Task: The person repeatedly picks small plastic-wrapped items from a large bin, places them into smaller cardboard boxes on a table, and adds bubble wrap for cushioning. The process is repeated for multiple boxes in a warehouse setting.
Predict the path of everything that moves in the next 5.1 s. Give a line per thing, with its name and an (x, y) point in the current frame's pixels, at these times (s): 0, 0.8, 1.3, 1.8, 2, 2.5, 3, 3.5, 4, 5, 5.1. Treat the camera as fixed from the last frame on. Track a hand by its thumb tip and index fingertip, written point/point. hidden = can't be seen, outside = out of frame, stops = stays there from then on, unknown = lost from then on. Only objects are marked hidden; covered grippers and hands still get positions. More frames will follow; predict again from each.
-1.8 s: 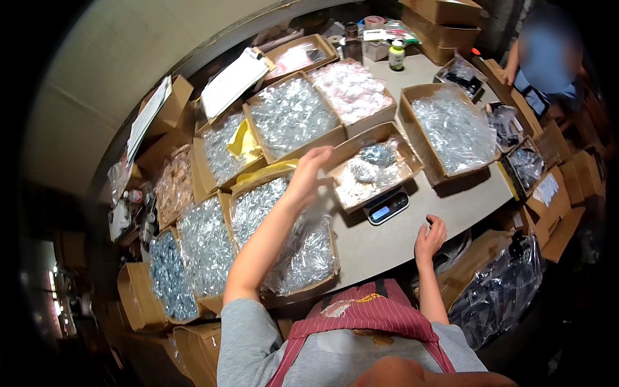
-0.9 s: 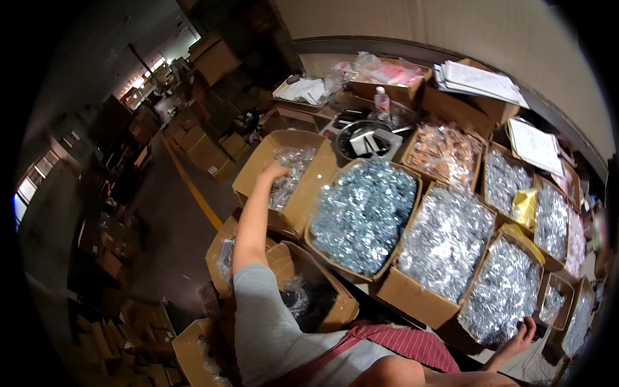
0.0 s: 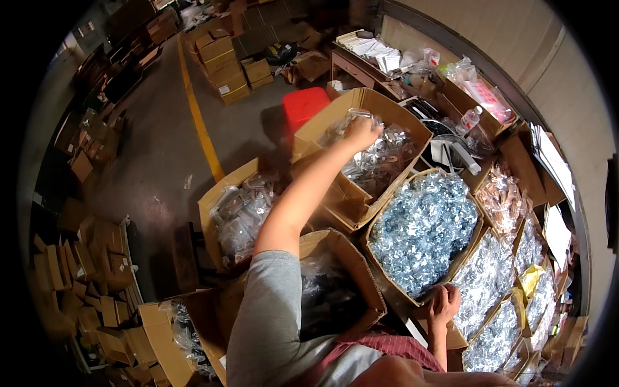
small clear bag of metal parts: (373, 123) (317, 170) (262, 219) (471, 357) (482, 373) (526, 365) hidden hidden hidden hidden hidden
flat grey part in clear bag: hidden (257, 215) (300, 208) (475, 345) (497, 370) (510, 361) (510, 361) hidden hidden hidden hidden
left hand: (376, 131)/(376, 127) (280, 214)/(277, 212) (261, 196)/(264, 202) (485, 346)/(483, 350) (490, 372)/(489, 368) (530, 367)/(523, 367) (459, 379)/(458, 374) (285, 284)/(287, 280) (328, 294)/(328, 286) (335, 297)/(334, 290) (329, 298)/(330, 289)
right hand: (437, 297)/(437, 288) (440, 296)/(440, 287) (436, 295)/(436, 288) (464, 357)/(476, 341) (490, 383)/(503, 369) (485, 376)/(489, 375) (467, 379)/(476, 375) (449, 373)/(461, 370) (451, 374)/(463, 372) (447, 373)/(455, 371) (435, 373)/(440, 369)

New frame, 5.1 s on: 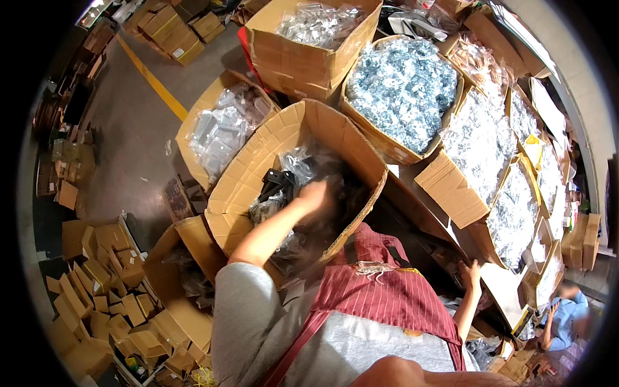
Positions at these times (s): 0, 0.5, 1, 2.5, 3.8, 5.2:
bunch of plastic-wrapped black brackets: hidden (289, 165) (216, 240) (260, 214) (250, 228) (231, 240)
left hand: (331, 192)/(329, 183) (276, 150)/(291, 150) (241, 236)/(229, 230) (265, 215)/(262, 221) (267, 227)/(262, 219) (243, 231)/(244, 227)
right hand: (463, 265)/(466, 261) (331, 199)/(325, 159) (287, 192)/(283, 184) (326, 187)/(324, 182) (269, 218)/(259, 211) (312, 186)/(306, 183)

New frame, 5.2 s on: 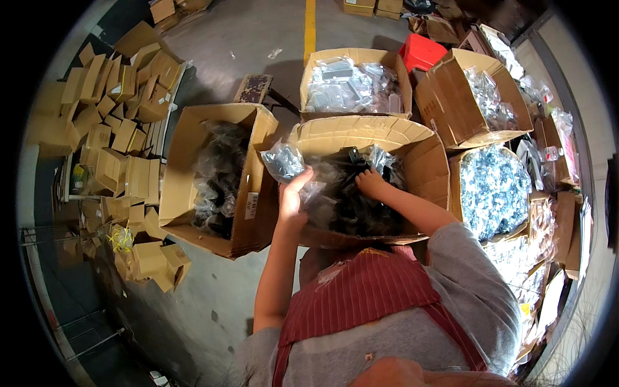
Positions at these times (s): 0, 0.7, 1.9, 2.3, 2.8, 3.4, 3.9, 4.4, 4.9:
bunch of plastic-wrapped black brackets: (288, 166) (291, 170) (295, 181) (292, 181) (317, 184) (397, 221) (414, 348) outside (477, 380)
plastic-wrapped black bracket: (379, 164) (355, 151) hidden hidden hidden hidden hidden hidden hidden
left hand: (307, 170)/(307, 168) (311, 176)/(311, 171) (301, 174)/(309, 173) (296, 175)/(309, 176) (306, 162)/(332, 162) (401, 224)/(415, 231) (420, 345)/(421, 347) outside (490, 375)/(488, 380)
right hand: (361, 188)/(359, 182) (367, 160)/(362, 153) (356, 189)/(354, 178) (360, 172)/(357, 168) (378, 158)/(363, 165) (414, 243)/(413, 237) (406, 371)/(407, 367) outside outside

